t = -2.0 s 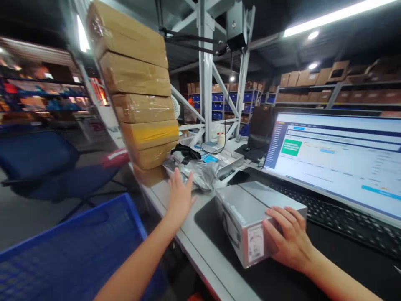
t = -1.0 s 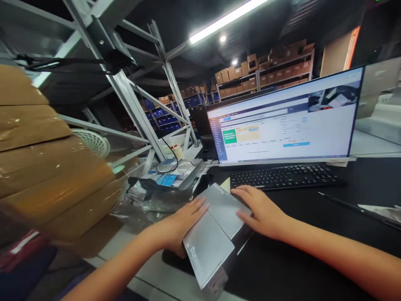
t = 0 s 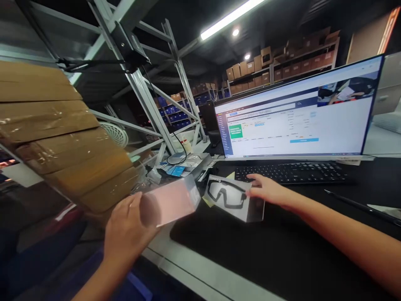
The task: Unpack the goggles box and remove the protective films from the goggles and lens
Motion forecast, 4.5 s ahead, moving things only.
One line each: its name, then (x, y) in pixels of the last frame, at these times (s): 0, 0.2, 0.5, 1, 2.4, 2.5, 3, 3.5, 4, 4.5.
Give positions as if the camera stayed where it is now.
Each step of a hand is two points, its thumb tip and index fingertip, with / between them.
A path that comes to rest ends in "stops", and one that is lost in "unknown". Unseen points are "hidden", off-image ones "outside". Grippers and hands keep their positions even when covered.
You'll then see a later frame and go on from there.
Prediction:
silver goggles box (unopened): (170, 201) (164, 190) (186, 191) (186, 196) stops
silver goggles box sleeve: (233, 198) (227, 191) (243, 185) (251, 199) (239, 204) (239, 207) (229, 217) (230, 218) (244, 214) (212, 209)
silver inner box tray: hidden hidden hidden hidden hidden hidden hidden (272, 206) (330, 214) (316, 217)
left hand: (159, 215)/(144, 191) (162, 207)/(161, 187) (188, 202)/(190, 183) (224, 242)/(192, 196) (220, 218)/(209, 188) (220, 221)/(209, 188) (216, 238)/(205, 196) (218, 231)/(201, 197) (228, 225)/(221, 190) (198, 209)/(187, 182)
right hand: (246, 193)/(243, 180) (254, 176)/(245, 184) (265, 173)/(250, 175) (260, 181)/(265, 185) (370, 181)/(376, 176) (363, 179)/(368, 174) (259, 202)/(257, 208) (262, 204)/(262, 207) (379, 217)/(384, 225) (375, 233)/(366, 228)

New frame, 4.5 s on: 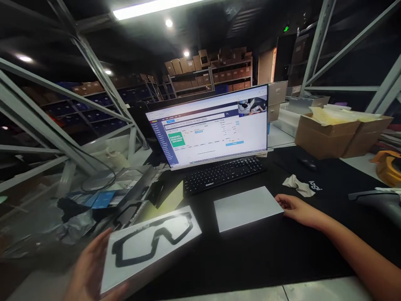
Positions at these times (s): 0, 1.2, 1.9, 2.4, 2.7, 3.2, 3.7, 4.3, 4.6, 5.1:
silver goggles box sleeve: (152, 248) (167, 211) (163, 213) stops
silver inner box tray: (248, 210) (241, 226) (235, 246) (235, 245) (234, 243) (233, 242) (235, 249) (223, 190) (233, 191) (233, 191)
white paper cards: hidden (248, 191) (248, 191) (251, 188) (254, 175) (231, 247) (234, 253) hidden hidden hidden
black zippered goggles case: hidden hidden (243, 201) (243, 201) (243, 201) (243, 201) (240, 199) (252, 175) (232, 197) (218, 200)
left hand: (125, 265)/(106, 230) (174, 215)/(169, 177) (210, 263)/(209, 272) (209, 263)/(210, 254) (212, 261)/(211, 251) (219, 262)/(212, 260) (222, 279)/(216, 279) (225, 198)/(225, 202) (239, 235)/(236, 195) (208, 197)/(203, 188)
right hand: (277, 211)/(274, 208) (275, 250)/(268, 260) (289, 201)/(268, 181) (252, 189)/(245, 186) (254, 179)/(252, 171) (253, 248)/(234, 223) (250, 206)/(241, 186) (270, 179)/(255, 168) (252, 216)/(243, 187) (241, 226)/(253, 237)

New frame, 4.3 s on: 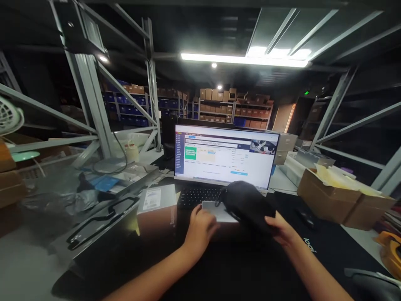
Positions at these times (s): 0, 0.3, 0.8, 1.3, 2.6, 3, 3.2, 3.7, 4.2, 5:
silver inner box tray: (218, 212) (231, 215) stops
black zippered goggles case: (248, 207) (225, 221) (211, 221) (241, 241) (229, 293) (225, 273) (227, 268) (222, 265) stops
grey pouch with blue drawstring: hidden hidden hidden hidden (230, 258) (256, 224) (264, 210) (238, 241) (228, 225) (220, 219)
left hand: (217, 221)/(216, 225) (224, 255)/(229, 220) (206, 212)/(202, 203) (239, 265)/(228, 222) (230, 293)/outside (225, 281)/(220, 288) (224, 276)/(223, 283) outside (221, 265)/(227, 203) (214, 222)/(219, 207)
right hand: (264, 216)/(253, 203) (240, 245)/(237, 215) (227, 253)/(234, 272) (262, 244)/(273, 268) (234, 255)/(242, 264) (257, 217)/(251, 220) (266, 206)/(261, 201) (257, 238)/(250, 238) (229, 253)/(225, 265) (234, 226)/(233, 224)

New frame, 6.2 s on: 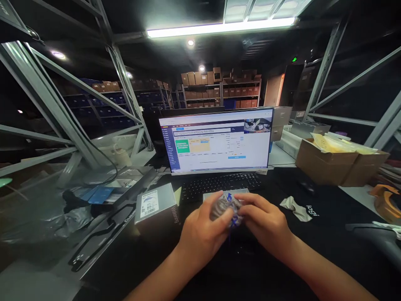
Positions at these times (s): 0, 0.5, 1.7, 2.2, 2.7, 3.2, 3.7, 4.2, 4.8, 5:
grey pouch with blue drawstring: (226, 209) (225, 209) (237, 215) (234, 196) (220, 223) (212, 235) stops
translucent white protective bag: hidden (225, 209) (241, 209) (271, 184) (259, 169) (235, 185) (256, 174) (243, 196) (243, 191) (243, 191)
goggles with tinted lens: hidden hidden hidden hidden (256, 171) (232, 187) (216, 186) (215, 179) (233, 187) (230, 191)
left hand: (224, 222)/(231, 210) (207, 213)/(215, 211) (216, 219)/(224, 212) (224, 213)/(221, 196) (211, 235)/(209, 194) (211, 207)/(211, 199) (203, 199)/(205, 197) (199, 192)/(201, 190) (207, 198)/(212, 201) (205, 202)/(208, 204)
right hand: (244, 212)/(238, 217) (242, 218)/(235, 209) (254, 210)/(244, 203) (261, 188)/(261, 188) (273, 170)/(272, 172) (251, 189)/(248, 188) (271, 174)/(270, 174) (251, 193)/(251, 187) (251, 192)/(249, 190) (251, 185)/(251, 190)

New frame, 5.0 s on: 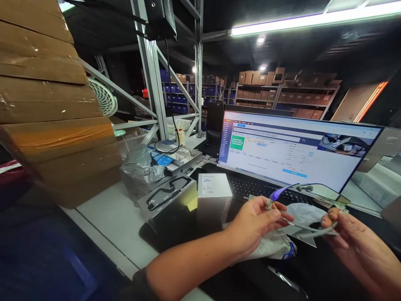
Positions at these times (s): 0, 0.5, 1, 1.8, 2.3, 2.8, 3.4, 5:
goggles with tinted lens: (307, 209) (312, 211) (306, 216) (296, 225) (292, 227) (280, 206) (285, 215) (291, 216)
light grey cleaning cloth: hidden hidden hidden hidden (383, 274) (366, 266) (368, 219) (324, 266)
left hand: (286, 210)/(278, 211) (293, 219)/(277, 215) (299, 266)/(288, 192) (276, 225)/(287, 212) (276, 220)/(283, 209) (267, 206)/(264, 192) (266, 214)/(276, 201) (272, 218)/(280, 198)
right hand: (337, 214)/(329, 220) (356, 236)/(344, 230) unknown

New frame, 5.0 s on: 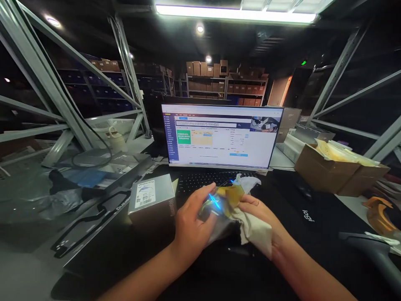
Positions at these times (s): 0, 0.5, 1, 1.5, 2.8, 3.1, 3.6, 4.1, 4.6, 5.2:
goggles with tinted lens: (226, 199) (225, 203) (233, 210) (241, 213) (218, 206) (217, 219) (219, 216) (225, 199) (238, 200) (241, 200)
light grey cleaning cloth: (254, 230) (226, 235) (239, 231) (250, 229) hidden (234, 212) (242, 230) (236, 230) (244, 233) (260, 224)
left hand: (212, 207)/(215, 186) (210, 212)/(217, 191) (216, 217)/(225, 194) (221, 220)/(231, 199) (204, 209)/(218, 193) (211, 217)/(224, 203) (213, 215)/(222, 201) (231, 229)/(223, 214) (227, 218)/(231, 212) (221, 211)/(226, 213)
right hand: (236, 205)/(230, 202) (224, 227)/(218, 229) (236, 218)/(228, 216) (252, 207)/(241, 201) unknown

